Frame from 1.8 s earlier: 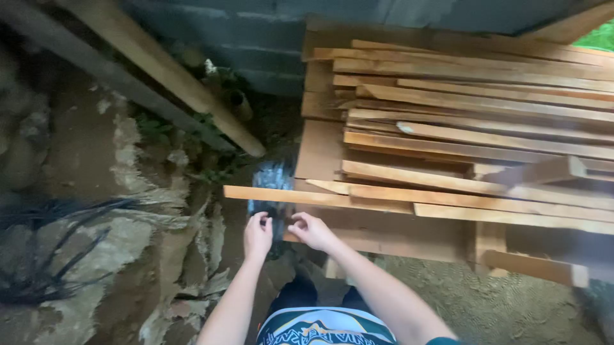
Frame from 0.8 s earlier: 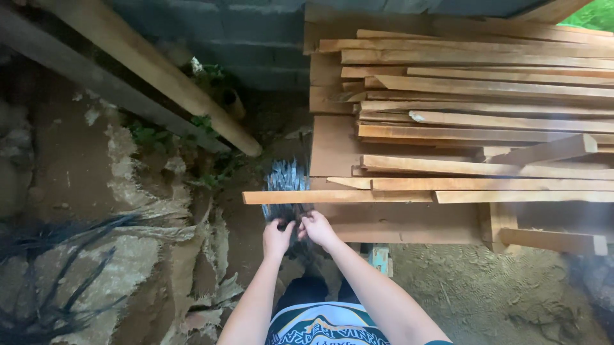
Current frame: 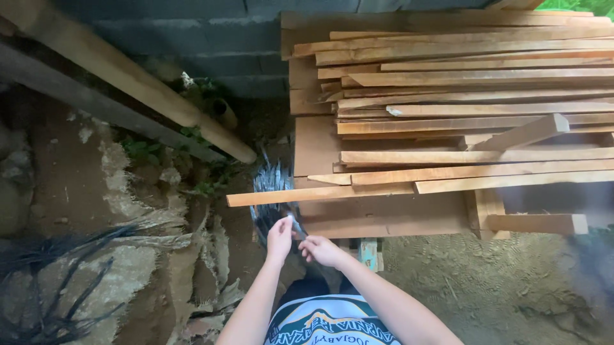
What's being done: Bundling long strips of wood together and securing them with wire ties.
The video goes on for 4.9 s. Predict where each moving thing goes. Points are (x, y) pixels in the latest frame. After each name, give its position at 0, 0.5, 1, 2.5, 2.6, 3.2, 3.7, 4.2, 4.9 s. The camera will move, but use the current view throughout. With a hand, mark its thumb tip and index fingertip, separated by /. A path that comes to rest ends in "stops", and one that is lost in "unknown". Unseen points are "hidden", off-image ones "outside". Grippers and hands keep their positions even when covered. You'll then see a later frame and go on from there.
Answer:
dark gray plastic tie strip: (299, 233) (303, 227) (318, 214) (311, 221) (312, 221) (338, 200) (462, 149) (437, 153) (474, 192)
left hand: (290, 219)/(293, 221) (315, 244)/(311, 240) (319, 231)/(320, 231) (291, 220)/(290, 220) (289, 218)/(288, 217) (296, 214)/(290, 216) (341, 207)/(338, 212) (406, 209)/(407, 200) (422, 195)/(424, 184)
right hand: (305, 242)/(300, 250) (304, 223)/(305, 220) (330, 215)/(326, 221) (292, 231)/(298, 228) (294, 232)/(296, 230) (374, 202)/(371, 208) (470, 150)/(466, 143) (443, 163)/(439, 162) (441, 154)/(442, 170)

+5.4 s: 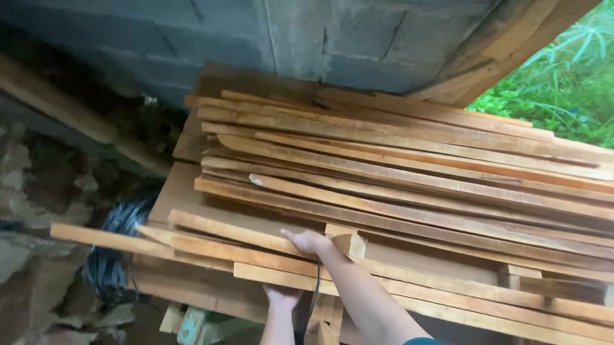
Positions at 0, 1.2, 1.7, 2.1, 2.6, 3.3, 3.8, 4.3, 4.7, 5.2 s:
dark gray plastic tie strip: (319, 274) (307, 275) (288, 266) (292, 269) (292, 271) (295, 251) (296, 248) (293, 250) (293, 250) (298, 251)
left hand: (278, 262)/(289, 251) (278, 306)/(278, 318) (286, 265)/(288, 252) (296, 239)/(286, 216) (305, 231)/(301, 216) (285, 241)/(290, 242) (304, 237)/(302, 235) (300, 238)/(298, 236) (299, 237)/(296, 234) (293, 230)/(300, 238)
right hand: (279, 229)/(301, 241) (320, 248)/(311, 239) (303, 234)/(297, 229) (297, 245)/(294, 247) (300, 238)/(295, 239) (296, 233)/(295, 239) (299, 228)/(303, 226) (304, 244)/(301, 246) (300, 248)/(302, 248) (309, 230)/(302, 230)

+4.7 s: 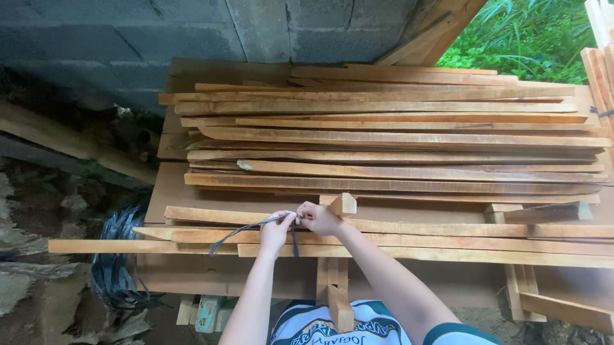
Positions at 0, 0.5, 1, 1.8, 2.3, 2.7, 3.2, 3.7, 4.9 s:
dark gray plastic tie strip: (294, 228) (298, 227) (302, 227) (311, 222) (310, 226) (298, 233) (298, 231) (299, 227) (303, 214)
left hand: (297, 215)/(294, 213) (290, 209)/(297, 215) (296, 231)/(307, 235) (315, 236)/(309, 246) (316, 236)/(308, 217) (298, 221)/(298, 210) (295, 212)/(297, 213) (292, 210)/(299, 216) (312, 222)/(304, 236)
right hand: (299, 224)/(302, 224) (305, 205)/(298, 207) (305, 197)/(306, 206) (299, 202)/(303, 209) (299, 202)/(302, 210) (301, 200)/(302, 207) (300, 200)/(302, 207) (303, 193)/(304, 202) (308, 184)/(308, 194)

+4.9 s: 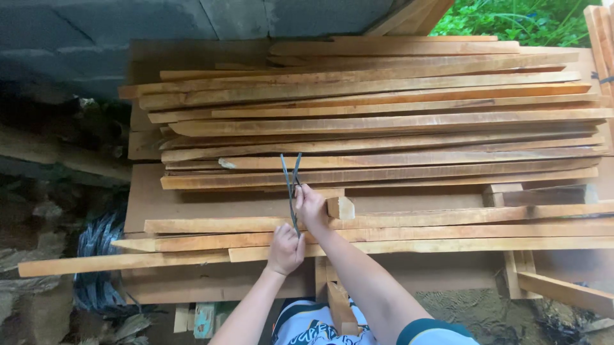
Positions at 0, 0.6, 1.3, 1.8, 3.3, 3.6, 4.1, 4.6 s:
left hand: (305, 232)/(298, 246) (291, 241)/(281, 222) (288, 220)/(288, 223) (285, 217)/(286, 221) (295, 226)/(287, 213) (290, 225)/(288, 216) (290, 223)/(289, 217) (295, 231)/(293, 220)
right hand: (297, 188)/(298, 198) (292, 193)/(294, 199) (291, 192)/(293, 199) (291, 194)/(294, 202) (294, 192)/(296, 198) (294, 191)/(295, 201) (293, 211)/(300, 220) (292, 207)/(303, 216)

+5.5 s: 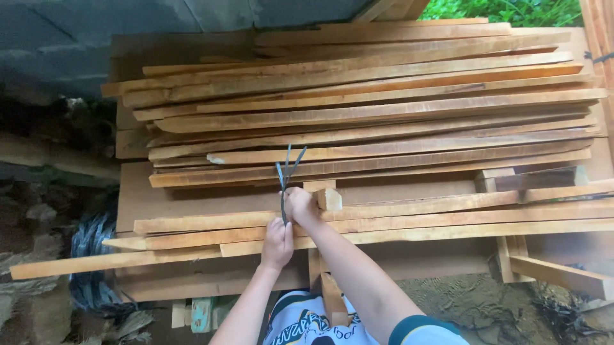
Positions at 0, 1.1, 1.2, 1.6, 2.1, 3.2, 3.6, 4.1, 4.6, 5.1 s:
left hand: (292, 222)/(293, 236) (286, 229)/(279, 214) (284, 222)/(281, 214) (278, 205)/(283, 214) (289, 216)/(285, 225) (278, 187)/(278, 191) (278, 207)/(280, 206) (281, 205)/(282, 206) (282, 208)/(282, 209) (272, 197)/(269, 207)
right hand: (285, 202)/(290, 207) (286, 189)/(288, 197) (285, 189)/(288, 196) (287, 195)/(288, 202) (280, 191)/(285, 199) (282, 207)/(280, 205) (286, 197)/(285, 199) (286, 205)/(283, 202) (293, 212)/(292, 214) (292, 207)/(295, 210)

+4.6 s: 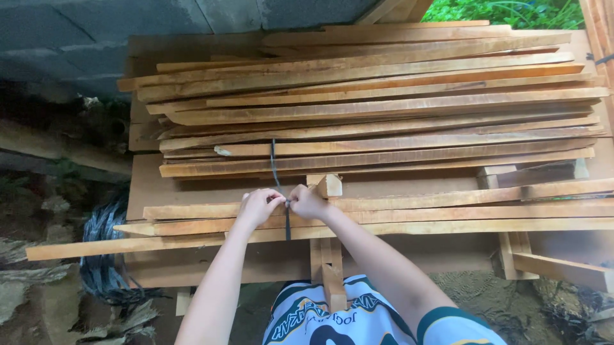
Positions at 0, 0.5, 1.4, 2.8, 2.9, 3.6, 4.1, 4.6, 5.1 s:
left hand: (282, 200)/(282, 200) (272, 188)/(269, 199) (270, 170)/(273, 180) (283, 205)/(279, 202) (283, 227)/(275, 200) (294, 250)/(279, 216) (293, 252)/(277, 222) (268, 260)/(266, 241) (124, 274)/(128, 272)
right hand: (293, 203)/(292, 206) (291, 199)/(295, 202) (294, 214)/(304, 220) (267, 190)/(273, 175) (274, 215)/(281, 188) (310, 253)/(301, 218) (306, 253)/(298, 220) (300, 234)/(295, 219) (147, 288)/(161, 277)

